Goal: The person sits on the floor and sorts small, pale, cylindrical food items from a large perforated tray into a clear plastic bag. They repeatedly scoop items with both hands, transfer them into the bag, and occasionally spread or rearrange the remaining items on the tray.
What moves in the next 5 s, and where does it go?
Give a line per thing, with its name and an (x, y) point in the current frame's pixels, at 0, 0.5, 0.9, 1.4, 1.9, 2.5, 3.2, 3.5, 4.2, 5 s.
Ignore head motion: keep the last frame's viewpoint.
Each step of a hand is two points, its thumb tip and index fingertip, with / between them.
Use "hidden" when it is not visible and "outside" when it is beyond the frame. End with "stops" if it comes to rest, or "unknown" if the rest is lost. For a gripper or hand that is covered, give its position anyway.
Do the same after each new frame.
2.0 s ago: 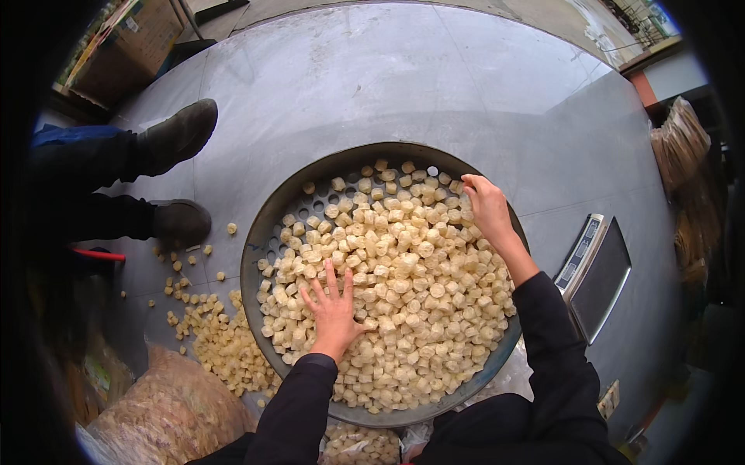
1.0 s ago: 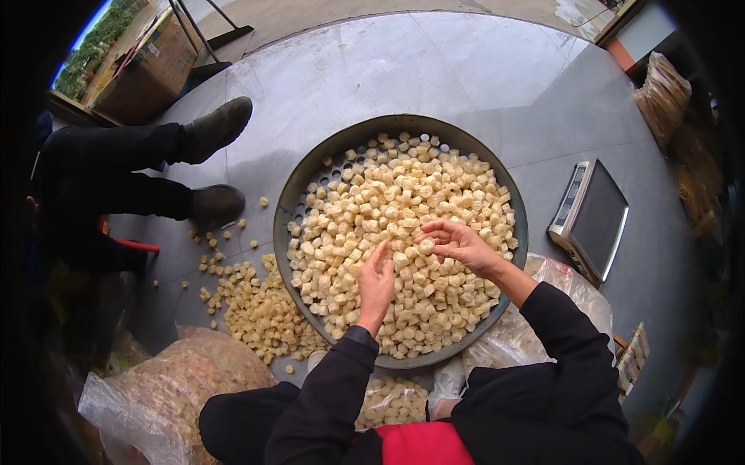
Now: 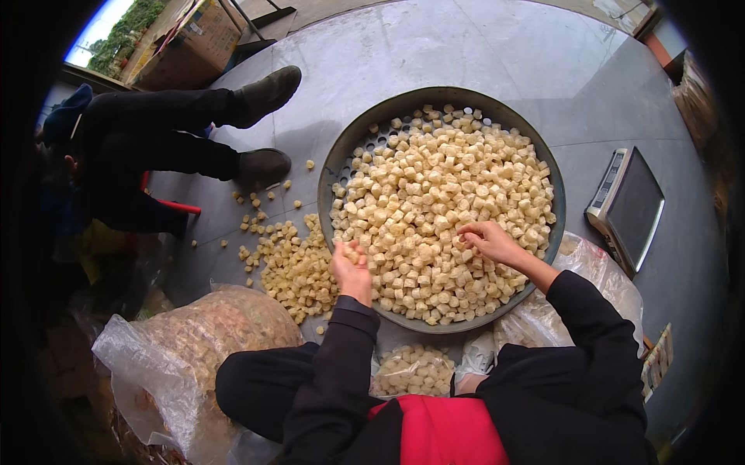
pale cylindrical piece: hidden hidden (396, 227) (389, 225) (298, 252) hidden hidden hidden hidden hidden
left hand: (334, 242)/(346, 242) (334, 241)/(315, 231) (399, 234)/(393, 220) (382, 228)/(384, 215) (302, 252)/(288, 248) (369, 237)/(365, 229) (326, 208)/(323, 199) (354, 201)/(349, 188) (354, 200)/(346, 194) (417, 230)/(419, 226)
right hand: (467, 235)/(459, 233) (510, 213)/(505, 203) (504, 224)/(509, 203) stops

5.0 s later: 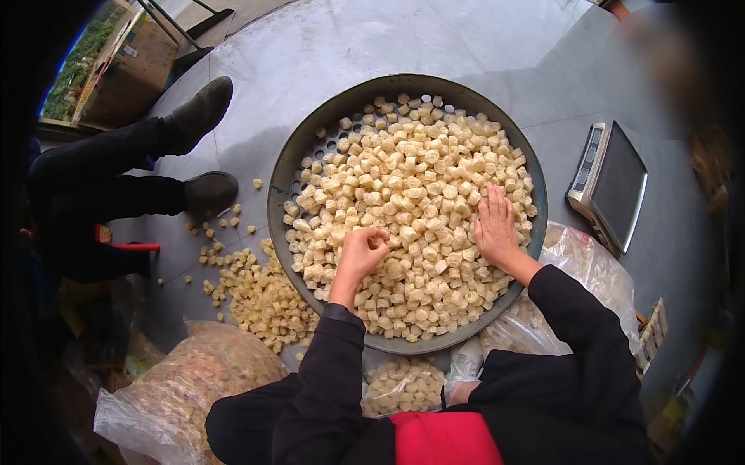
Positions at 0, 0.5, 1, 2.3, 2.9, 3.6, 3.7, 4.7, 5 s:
handful of pale cylindrical pieces: (375, 242) (369, 250) (337, 259) hidden (418, 308) (407, 296) (408, 296) (398, 277) (399, 277)
left hand: (378, 243)/(380, 238) (381, 244)/(378, 250) (332, 245)/(335, 247) (428, 289)/(424, 288) (428, 278)/(435, 298) (410, 265)/(424, 277) (410, 266)/(423, 278) (409, 279)/(405, 271) (414, 276)/(410, 269)
right hand: (476, 222)/(481, 199) (467, 226)/(474, 203) (394, 259)/(375, 247) (490, 289)/(493, 281) (454, 267)/(457, 259) (437, 286)/(434, 271) (441, 279)/(439, 264) (444, 283)/(442, 280) (449, 288)/(446, 284)

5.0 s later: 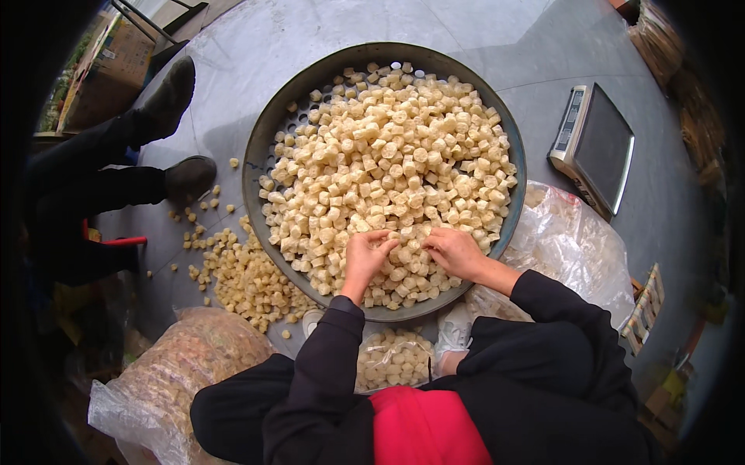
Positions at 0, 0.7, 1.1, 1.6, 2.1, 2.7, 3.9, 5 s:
handful of pale cylindrical pieces: (380, 243) (319, 233) (321, 233) (317, 232) (362, 243) (341, 235) (341, 237) (377, 245)
left hand: (395, 241)/(391, 235) (309, 225)/(321, 218) (306, 220)/(322, 208) (304, 215)/(322, 204) (357, 217)/(374, 216) (324, 216)/(343, 211) (326, 217)/(345, 210) (363, 217)/(387, 215)
right hand: (432, 252)/(429, 248) (426, 242)/(399, 221) (411, 294)/(405, 291) (407, 313)/(405, 308) (376, 256)/(371, 249) (413, 297)/(415, 287) (410, 288)/(411, 284) (407, 224)/(385, 222)

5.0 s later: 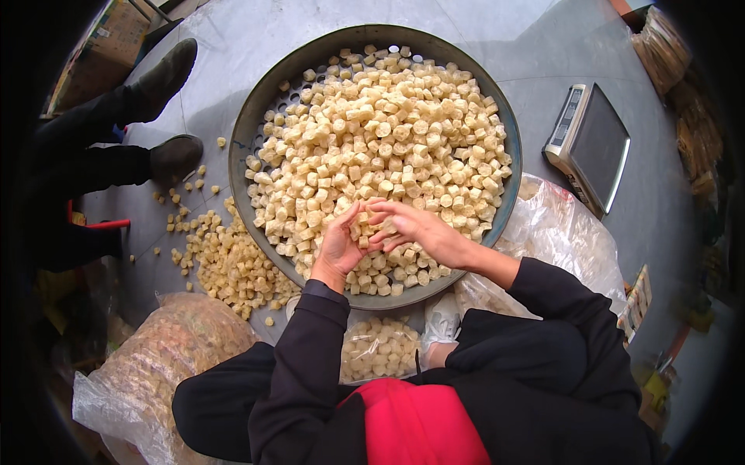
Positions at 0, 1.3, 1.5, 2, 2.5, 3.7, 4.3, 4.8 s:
handful of pale cylindrical pieces: (364, 230) (301, 217) (304, 225) (302, 225) (313, 216) (398, 246) (233, 228) hidden
left hand: (351, 200)/(376, 199) (280, 201)/(300, 188) (283, 209)/(300, 195) (284, 210)/(299, 198) (291, 197)/(312, 189) (389, 214)/(414, 222) (218, 225)/(223, 210) (313, 185)/(317, 175)
right hand: (400, 208)/(375, 205) (443, 210)/(458, 189) (432, 222)/(444, 191) (416, 233)/(405, 218) (452, 238)/(451, 233) (433, 232)/(439, 226) (445, 251)/(452, 243) (457, 231)/(461, 222)

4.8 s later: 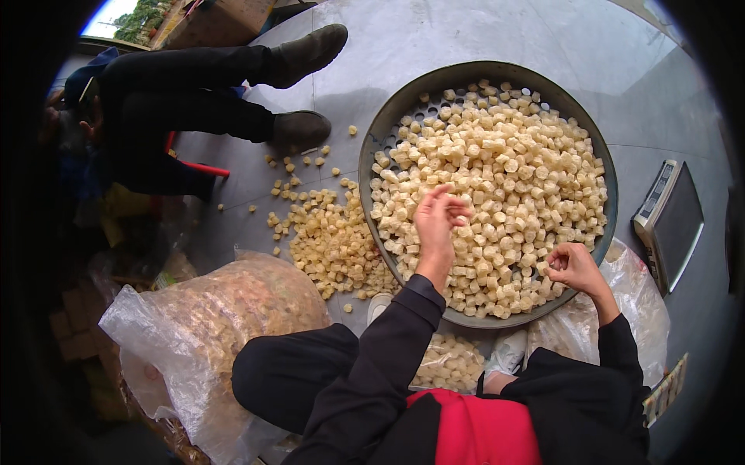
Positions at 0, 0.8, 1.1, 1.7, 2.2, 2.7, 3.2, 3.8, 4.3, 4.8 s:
handful of pale cylindrical pieces: hidden hidden hidden hidden hidden hidden hidden (540, 267) (497, 275) (496, 274)
left hand: (440, 198)/(445, 189) (506, 300)/(513, 289) (482, 251)/(491, 240) (496, 289)/(516, 276) (496, 278)/(514, 270) (500, 276)/(518, 266) (501, 278)/(519, 265) (515, 274)/(524, 277) (507, 256)/(514, 268) (506, 255)/(512, 267)
right hand: (548, 273)/(552, 266) (517, 300)/(523, 276) (547, 254)/(549, 240) (571, 273)/(562, 266) (564, 259)/(566, 249) (565, 265)/(566, 252) (556, 273)/(554, 259) (540, 277)/(540, 262) (541, 281)/(534, 257) (543, 259)/(544, 251)

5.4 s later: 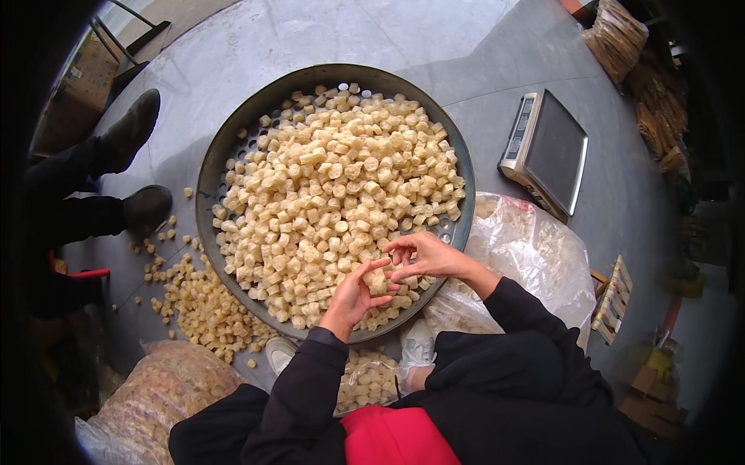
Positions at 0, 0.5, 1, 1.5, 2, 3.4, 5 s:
right hand: (398, 269)/(393, 256) (411, 241)/(414, 239) (402, 251)/(395, 245) (397, 258)/(396, 250) (427, 231)/(426, 227) (421, 228)/(414, 225) (424, 193)/(425, 162)

